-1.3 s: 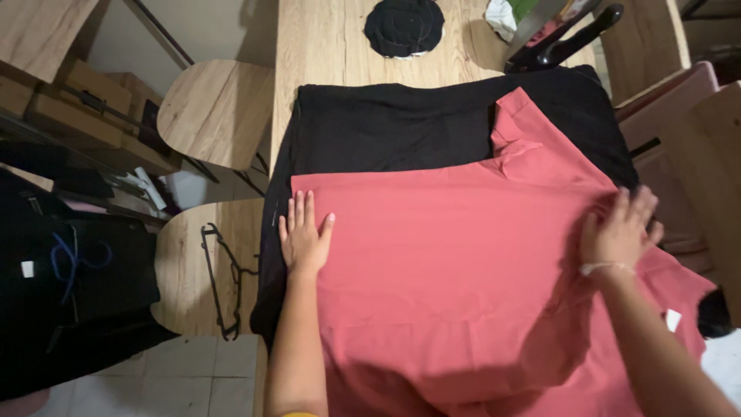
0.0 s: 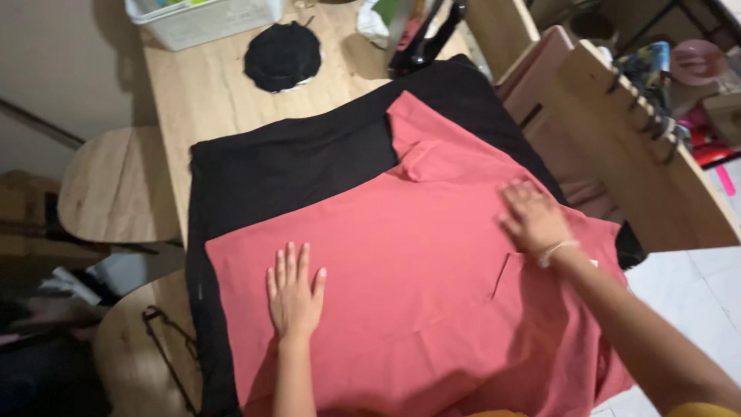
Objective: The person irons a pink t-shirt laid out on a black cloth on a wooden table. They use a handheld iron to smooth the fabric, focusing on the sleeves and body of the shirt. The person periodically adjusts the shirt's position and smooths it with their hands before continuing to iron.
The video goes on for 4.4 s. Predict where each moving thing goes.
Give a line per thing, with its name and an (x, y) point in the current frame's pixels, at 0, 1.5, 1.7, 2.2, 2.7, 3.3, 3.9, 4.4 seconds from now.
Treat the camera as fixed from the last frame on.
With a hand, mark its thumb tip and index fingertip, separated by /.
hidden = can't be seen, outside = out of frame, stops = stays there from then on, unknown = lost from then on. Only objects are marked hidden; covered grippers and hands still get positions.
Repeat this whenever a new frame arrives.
black and silver clothes iron: (423, 32) (423, 32) (423, 32) (423, 32) (439, 24) outside (740, 370) outside
pink t-shirt: (423, 290) (435, 285) (437, 289) (448, 283) stops
left hand: (320, 272)/(302, 245) (412, 225)/(409, 216) (411, 221)/(407, 208) (420, 224)/(396, 195) (423, 222)/(398, 193) (421, 219)/(398, 188) (399, 295)/(389, 264) (325, 409)/(310, 410)
right hand: (499, 217)/(502, 184) (373, 170)/(370, 140) (429, 168)/(424, 145) (482, 67)/(495, 43) (454, 29)/(462, 19) outside (699, 299)/(712, 268) (429, 391)/(420, 344)

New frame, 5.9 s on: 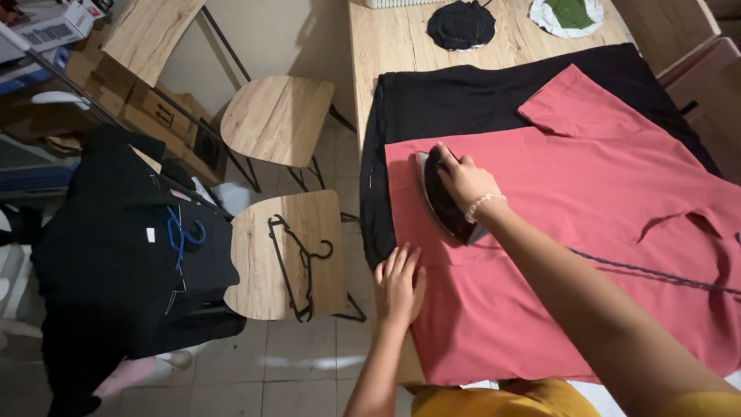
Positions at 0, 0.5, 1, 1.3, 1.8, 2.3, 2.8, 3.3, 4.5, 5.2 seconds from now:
black and silver clothes iron: (447, 195) (433, 165) (460, 211) (479, 254) (460, 241) (415, 238) (395, 194) (391, 174) (394, 174) (406, 233)
left hand: (422, 269)/(416, 249) (420, 265)/(411, 245) (417, 258)/(410, 245) (417, 260)/(412, 246) (377, 262)/(357, 253) (376, 261)/(363, 251) (375, 254)/(363, 247) (377, 256)/(365, 250) (387, 243)/(366, 243) (378, 245)/(365, 244)
right hand: (441, 172)/(440, 142) (426, 143)/(427, 115) (453, 191)/(453, 158) (478, 238)/(478, 198) (457, 219)/(457, 184) (402, 221)/(395, 191) (393, 175)/(388, 150) (385, 150)/(383, 124) (390, 152)/(384, 128) (402, 215)/(395, 182)

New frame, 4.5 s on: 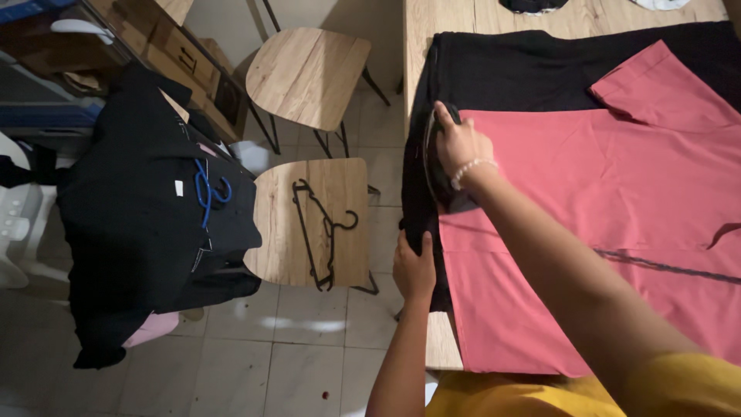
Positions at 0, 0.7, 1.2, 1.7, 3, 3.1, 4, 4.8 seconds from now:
black and silver clothes iron: (448, 159) (460, 226) (482, 273) (471, 216) (462, 185) (464, 196) (481, 277) (466, 162)
left hand: (427, 232)/(402, 229) (419, 235)/(402, 230) (436, 236)/(400, 233) (443, 238)/(401, 232) (439, 244)/(402, 232) stops
right hand: (444, 131)/(440, 103) (453, 206)/(450, 167) (474, 255)/(474, 215) (461, 193)/(463, 158) (453, 163)/(451, 128) (455, 174)/(452, 138) (473, 258)/(470, 217) (459, 136)/(457, 103)

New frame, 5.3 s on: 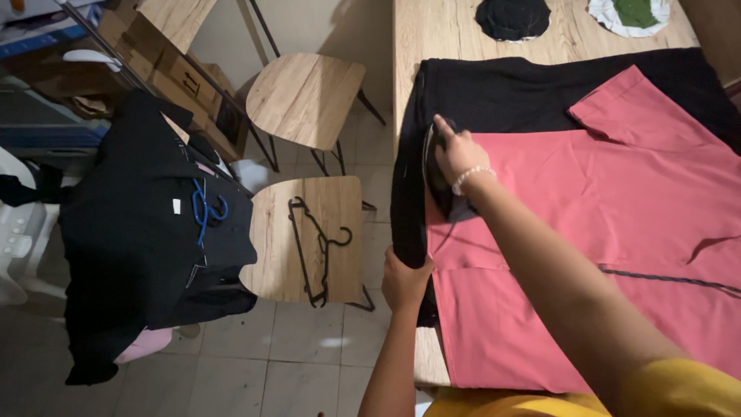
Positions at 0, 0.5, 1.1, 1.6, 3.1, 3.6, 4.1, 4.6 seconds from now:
black and silver clothes iron: (447, 170) (487, 268) (486, 230) (459, 173) (498, 245) (477, 179) (466, 166) (499, 258)
left hand: (430, 256)/(395, 246) (428, 254)/(389, 247) (433, 257)/(388, 249) (433, 257)/(388, 251) (431, 255)/(389, 248) (431, 253)/(387, 247) (428, 260)/(382, 252) (423, 256)/(379, 251)
right hand: (439, 148)/(437, 115) (484, 251)/(483, 211) (482, 207)/(481, 171) (455, 151)/(451, 117) (492, 226)/(494, 189) (474, 158)/(472, 123) (462, 150)/(459, 109) (498, 247)/(496, 203)

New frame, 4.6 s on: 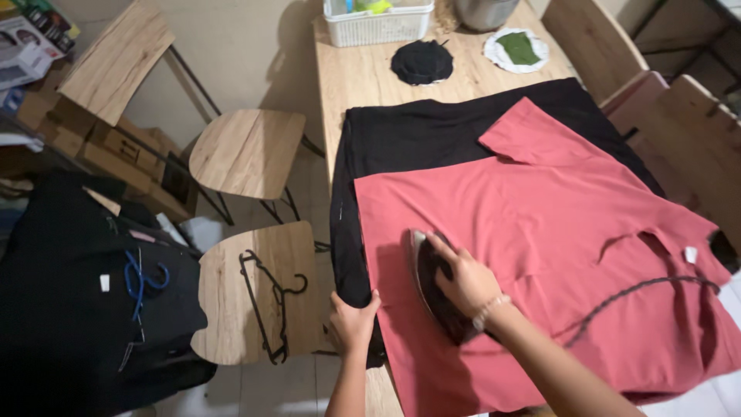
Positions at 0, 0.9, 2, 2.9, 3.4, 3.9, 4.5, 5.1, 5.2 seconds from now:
black and silver clothes iron: (442, 286) (437, 247) (433, 243) (439, 263) (418, 205) (415, 192) (444, 283) (428, 262) (420, 248)
right hand: (441, 276)/(433, 234) (431, 233)/(426, 197) (430, 227)/(425, 190) (436, 251)/(430, 213) (416, 193)/(410, 156) (413, 178)/(408, 140) (444, 275)/(440, 227) (426, 252)/(416, 212) (419, 236)/(409, 197)

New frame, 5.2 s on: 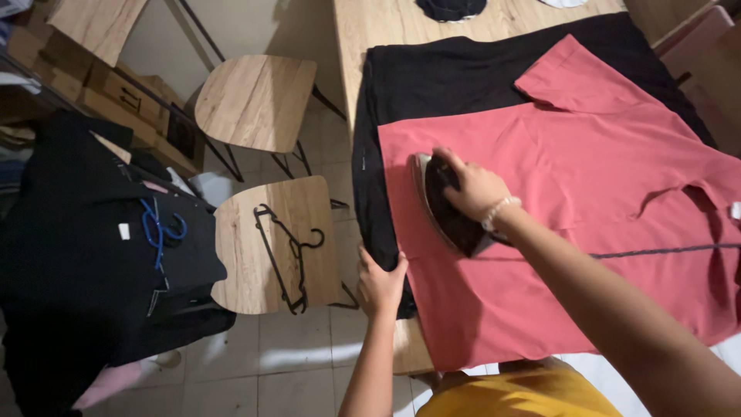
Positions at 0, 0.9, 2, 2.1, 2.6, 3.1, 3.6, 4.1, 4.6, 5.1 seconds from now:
black and silver clothes iron: (450, 204) (394, 144) (416, 204) (418, 218) (421, 229) (402, 182) (387, 156) (398, 191) (423, 257) (427, 252)
left hand: (402, 254)/(360, 242) (403, 252)/(360, 237) (375, 247)/(363, 236) (375, 248)/(363, 236) (385, 250)/(360, 237) (401, 246)/(360, 237) (397, 254)/(357, 239) (395, 257)/(355, 244) (386, 251)/(355, 246) (399, 249)/(356, 241)
right hand: (449, 192)/(439, 149) (388, 126)/(376, 90) (414, 188)/(405, 151) (416, 196)/(408, 163) (417, 209)/(407, 174) (396, 162)/(385, 128) (379, 136)/(369, 102) (394, 173)/(381, 139) (418, 242)/(404, 203) (416, 240)/(396, 205)

